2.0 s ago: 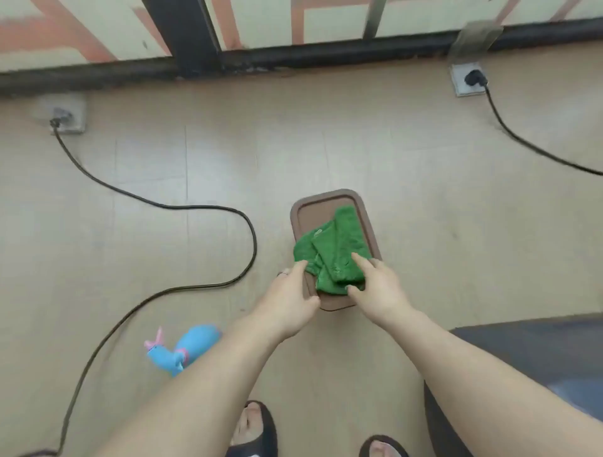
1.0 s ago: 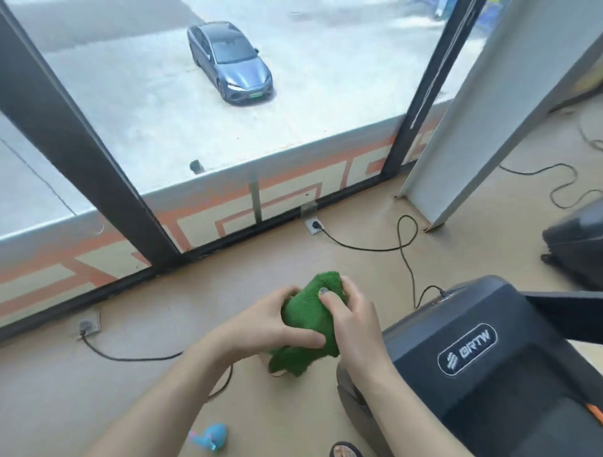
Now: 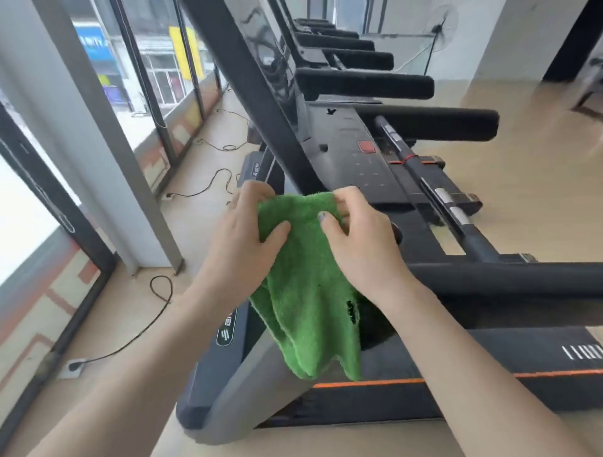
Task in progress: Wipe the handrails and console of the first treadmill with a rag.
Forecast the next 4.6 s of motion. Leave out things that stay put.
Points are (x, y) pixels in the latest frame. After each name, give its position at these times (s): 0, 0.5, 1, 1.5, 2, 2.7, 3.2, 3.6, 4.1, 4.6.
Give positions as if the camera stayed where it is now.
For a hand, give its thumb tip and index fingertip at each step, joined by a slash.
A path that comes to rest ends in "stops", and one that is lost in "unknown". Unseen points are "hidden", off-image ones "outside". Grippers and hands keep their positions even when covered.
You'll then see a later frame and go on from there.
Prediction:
green rag: (306, 283) (336, 285) (338, 287) (358, 285) (385, 299) (403, 288) (457, 284) (488, 282) (526, 285) (562, 284)
left hand: (285, 221)/(274, 195) (333, 233)/(323, 210) (321, 236)/(303, 214) (344, 258)/(325, 238) (381, 296)/(342, 292) (427, 281)/(397, 259) (480, 282)/(455, 260) (497, 266)/(472, 260) (527, 259)/(510, 269) (563, 255)/(544, 269)
right hand: (324, 212)/(326, 203) (399, 228)/(404, 208) (399, 225)/(399, 216) (406, 219)/(393, 213) (444, 237)/(436, 213) (436, 239)/(425, 218) (481, 221)/(465, 253) unknown

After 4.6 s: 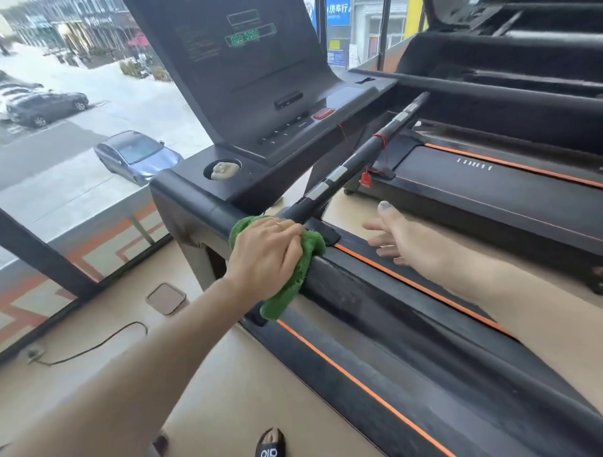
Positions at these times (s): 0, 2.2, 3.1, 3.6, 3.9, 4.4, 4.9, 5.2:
green rag: (283, 259) (348, 315) (481, 404) (436, 349) (476, 376) (558, 432) outside outside
left hand: (290, 232)/(290, 244) (231, 206)/(238, 199) (348, 252)/(366, 260) (345, 249)/(360, 259) (343, 248)/(358, 255) (360, 250)/(366, 255) (372, 259)/(373, 260) (366, 263)/(370, 264)
right hand: (381, 201)/(358, 223) (349, 289)/(348, 263) (505, 371)/(469, 379) (461, 348)/(436, 360) unknown

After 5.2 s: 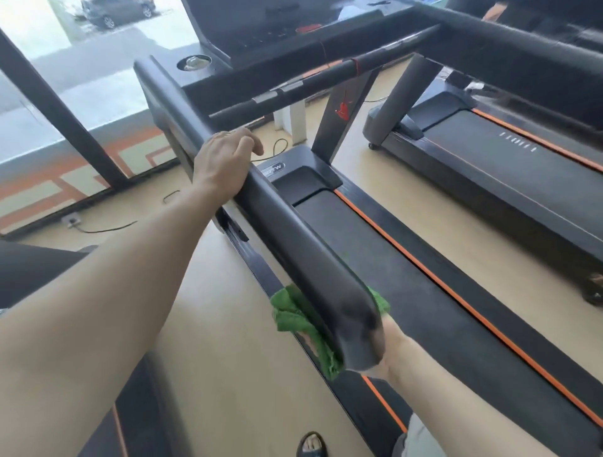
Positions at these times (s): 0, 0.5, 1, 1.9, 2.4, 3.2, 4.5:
green rag: (311, 325) (285, 275) (259, 223) (265, 231) (265, 197) (233, 69) (214, 71)
left hand: (245, 141)/(262, 152) (241, 141)/(260, 149) (243, 136)/(263, 145) (217, 145)/(191, 134) (220, 142)/(194, 137) (171, 100)/(171, 106) (175, 78)/(169, 95)

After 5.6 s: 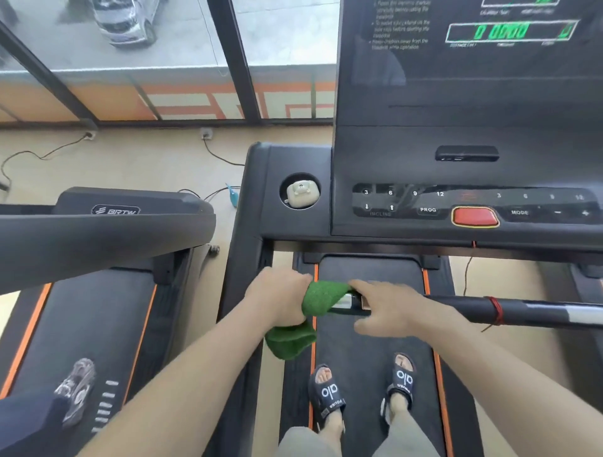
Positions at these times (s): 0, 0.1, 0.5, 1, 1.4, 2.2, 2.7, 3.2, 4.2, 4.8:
green rag: (301, 316) (299, 315) (343, 292) (368, 300) (358, 295) (443, 307) (443, 295) (453, 316) (529, 310) outside
left hand: (303, 306)/(303, 291) (300, 316)/(301, 301) (329, 318)/(343, 298) (362, 309)/(365, 293) (322, 306)/(342, 288) (439, 321)/(441, 302) (450, 335)/(462, 288) (464, 330)/(454, 303) (569, 343)/(541, 295) outside
right hand: (359, 319)/(352, 298) (367, 318)/(359, 293) (376, 301)/(371, 279) (447, 311)/(443, 289) (461, 311)/(456, 293) (490, 309)/(486, 289) (487, 313)/(487, 272) (492, 313)/(484, 267) (595, 326)/(572, 297) outside

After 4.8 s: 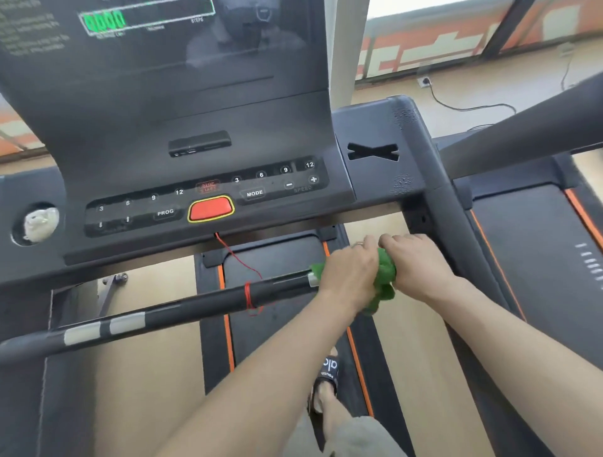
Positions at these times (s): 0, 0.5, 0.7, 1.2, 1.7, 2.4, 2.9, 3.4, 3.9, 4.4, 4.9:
green rag: (366, 277) (337, 295) (375, 267) (411, 280) (402, 271) (424, 264) (401, 170) (388, 131) (393, 128) (404, 134) (397, 94)
left hand: (366, 277)/(367, 253) (360, 290)/(349, 269) (382, 281)/(390, 253) (437, 266)/(420, 252) (405, 263)/(412, 242) (424, 264)/(419, 243) (412, 193)/(403, 140) (407, 138)/(399, 103) (408, 135)/(399, 96) (415, 152)/(420, 107) (389, 96)/(380, 104)
right hand: (401, 272)/(391, 258) (397, 268)/(386, 247) (446, 241)/(424, 204) (474, 221)/(466, 211) (475, 224)/(468, 213) (481, 213)/(471, 204) (464, 163)/(450, 157) (419, 140)/(425, 126) (421, 145)/(415, 141) (456, 137)/(433, 142) (433, 83)/(413, 96)

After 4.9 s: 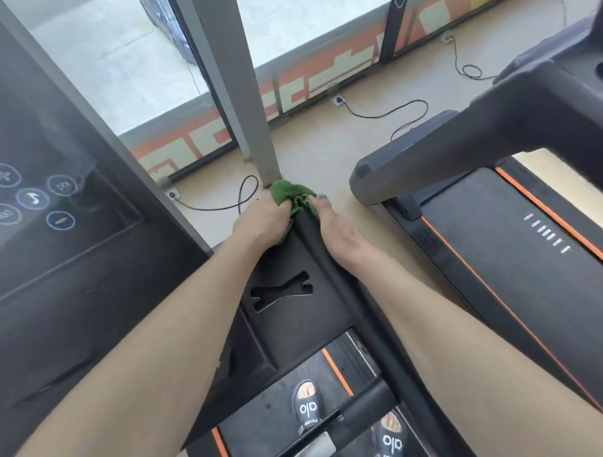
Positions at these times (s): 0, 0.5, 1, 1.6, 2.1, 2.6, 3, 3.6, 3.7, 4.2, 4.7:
green rag: (290, 202) (324, 214) (339, 285) (322, 334) (333, 384) (276, 403) (307, 369) (324, 318) (321, 316) (288, 260) (271, 264)
left hand: (284, 203)/(279, 207) (326, 209)/(310, 208) (347, 320)/(348, 273) (311, 364)/(307, 318) (336, 409)/(336, 358) (276, 301)/(277, 266) (278, 293)/(281, 259) (261, 274)/(284, 252) (257, 266)/(273, 246) (216, 279)/(231, 247) (211, 281)/(228, 257)
right hand: (320, 195)/(308, 198) (352, 216)/(323, 235) (400, 323)/(374, 299) (368, 352)/(333, 344) (348, 350)/(319, 360) (306, 378)/(285, 368) (328, 361)/(327, 338) (314, 331)/(319, 297) (304, 334)/(303, 300) (268, 251)/(260, 221) (263, 265)/(258, 247)

